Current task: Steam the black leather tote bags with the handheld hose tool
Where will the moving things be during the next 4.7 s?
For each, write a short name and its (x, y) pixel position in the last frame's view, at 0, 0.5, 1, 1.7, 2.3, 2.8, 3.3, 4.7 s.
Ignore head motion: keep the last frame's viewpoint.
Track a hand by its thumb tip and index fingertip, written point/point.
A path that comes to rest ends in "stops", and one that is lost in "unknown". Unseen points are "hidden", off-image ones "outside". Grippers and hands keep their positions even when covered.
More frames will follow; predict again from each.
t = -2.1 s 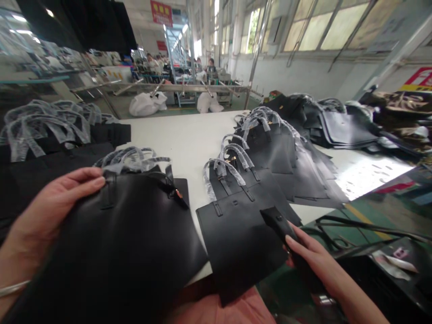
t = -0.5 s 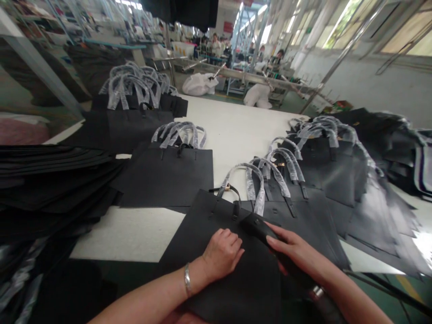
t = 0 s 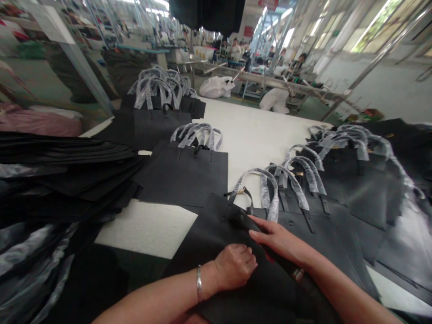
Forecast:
black handheld hose tool: (255, 231) (240, 227) (255, 215) (290, 245) (283, 227) (278, 229) (274, 231) (299, 256)
black leather tote bag: (226, 265) (228, 265) (238, 265) (230, 267) (234, 251) (238, 218) (229, 247) (233, 260)
left hand: (254, 266)/(251, 264) (252, 266)/(248, 265) (255, 264)/(249, 263) (253, 260)/(250, 262) (252, 241)/(253, 237) (254, 193)/(255, 192) (252, 216)/(249, 214) (263, 243)/(266, 235)
right hand: (250, 233)/(245, 219) (234, 229)/(231, 215) (248, 218)/(246, 203) (287, 243)/(282, 227) (282, 235)/(285, 216) unknown

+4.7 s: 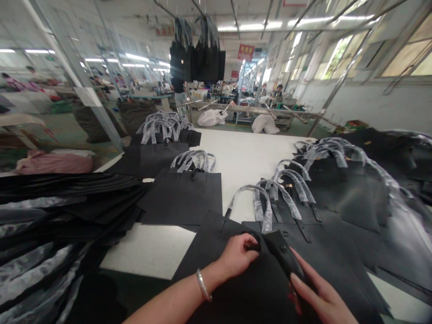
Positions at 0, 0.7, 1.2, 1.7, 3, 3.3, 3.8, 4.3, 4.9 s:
black handheld hose tool: (287, 261) (314, 260) (314, 262) (290, 242) (294, 218) (330, 250) (319, 223) (320, 220) (374, 310)
black leather tote bag: (229, 274) (240, 266) (185, 202) stops
black leather tote bag: (317, 261) (317, 261) (317, 261) (287, 270) (270, 249) (264, 245) (267, 242) (268, 247) (270, 232)
left hand: (255, 252)/(257, 245) (226, 215)/(226, 213) (217, 190)/(217, 183) (267, 274)/(272, 256) (266, 281)/(261, 246) (267, 263)/(262, 236) (270, 269)/(271, 242) (267, 265)/(270, 243) (263, 242)/(260, 224)
right hand: (293, 273)/(291, 253) (315, 260)/(319, 250) (314, 262)/(317, 251) (278, 229)/(273, 227) (285, 210)/(284, 203) (321, 238)/(322, 234) (309, 210)/(309, 210) (309, 207)/(311, 205) (360, 293)/(353, 286)

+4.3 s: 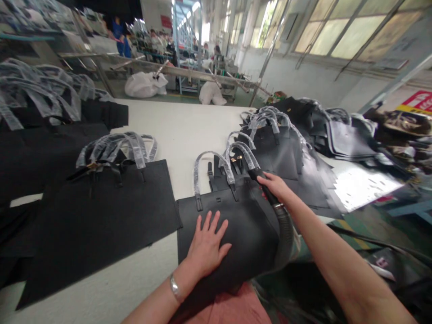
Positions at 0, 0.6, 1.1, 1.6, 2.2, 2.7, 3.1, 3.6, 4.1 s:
black handheld hose tool: (266, 186) (302, 244) (305, 230) (268, 222) (246, 212) (247, 219) (248, 226) (233, 236) (241, 238)
black leather tote bag: (226, 241) (219, 224) (221, 227) (228, 230) (223, 228) (223, 224) (235, 266) (235, 269) (233, 274)
left hand: (229, 245)/(229, 222) (223, 223)/(218, 206) (223, 226)/(219, 208) (233, 236)/(226, 215) (191, 175)/(200, 176) (201, 207)/(200, 203) (205, 215)/(209, 218) (204, 219)/(211, 224) (219, 232)/(213, 224)
right hand: (257, 177)/(259, 174) (295, 237)/(289, 230) (299, 225)/(295, 221) (264, 218)/(263, 205) (248, 220)/(249, 205) unknown

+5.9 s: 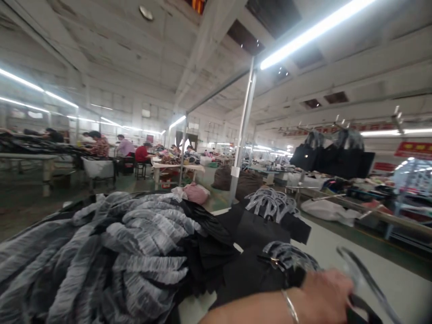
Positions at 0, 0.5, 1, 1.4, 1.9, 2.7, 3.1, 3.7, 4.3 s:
black leather tote bag: (358, 313) (288, 299) (276, 282) stops
left hand: (352, 312)/(351, 291) outside/(300, 316) unknown

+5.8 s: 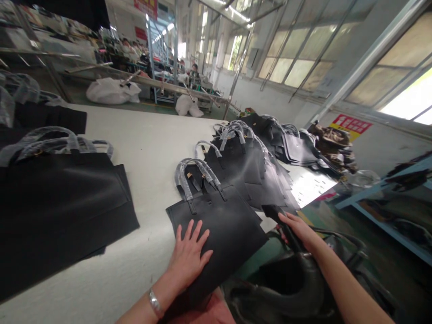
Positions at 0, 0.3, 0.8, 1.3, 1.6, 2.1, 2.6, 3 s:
black handheld hose tool: (282, 223) (275, 226) (220, 229) (212, 232) (211, 231) (193, 228) (200, 222) (210, 221)
black leather tote bag: (216, 238) (215, 237) (228, 247) (226, 240) (222, 241) (221, 239) (216, 233) (221, 230)
left hand: (209, 250)/(210, 232) (209, 249)/(209, 232) (180, 232)/(187, 225) (183, 220)/(180, 223) (167, 206)/(168, 212) (195, 265)/(197, 253) (164, 226)/(170, 225) (186, 227)/(180, 221)
right hand: (277, 214)/(276, 218) (273, 221)/(272, 222) (218, 233)/(220, 220) (211, 238)/(213, 224) (211, 238)/(213, 225) (182, 227)/(182, 228) (199, 222)/(202, 214) (208, 221)/(210, 214)

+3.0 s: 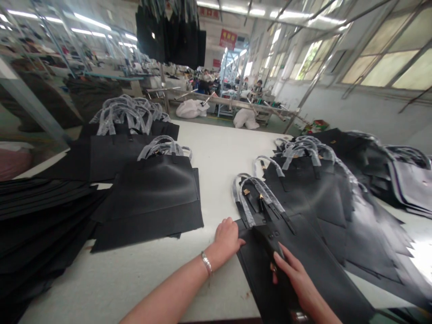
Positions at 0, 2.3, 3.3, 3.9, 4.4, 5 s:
black handheld hose tool: (273, 250) (259, 255) (264, 294) (271, 300) (271, 289) (264, 289)
black leather tote bag: (290, 270) (213, 296) (219, 273) (228, 285) (237, 295) (220, 323)
left hand: (243, 243)/(238, 235) (217, 248)/(214, 240) (240, 279)/(236, 254) unknown
right hand: (274, 251)/(271, 241) (262, 271)/(259, 248) (272, 322)/(255, 282) outside/(263, 278) (274, 318)/(266, 270) (269, 298)/(255, 270)

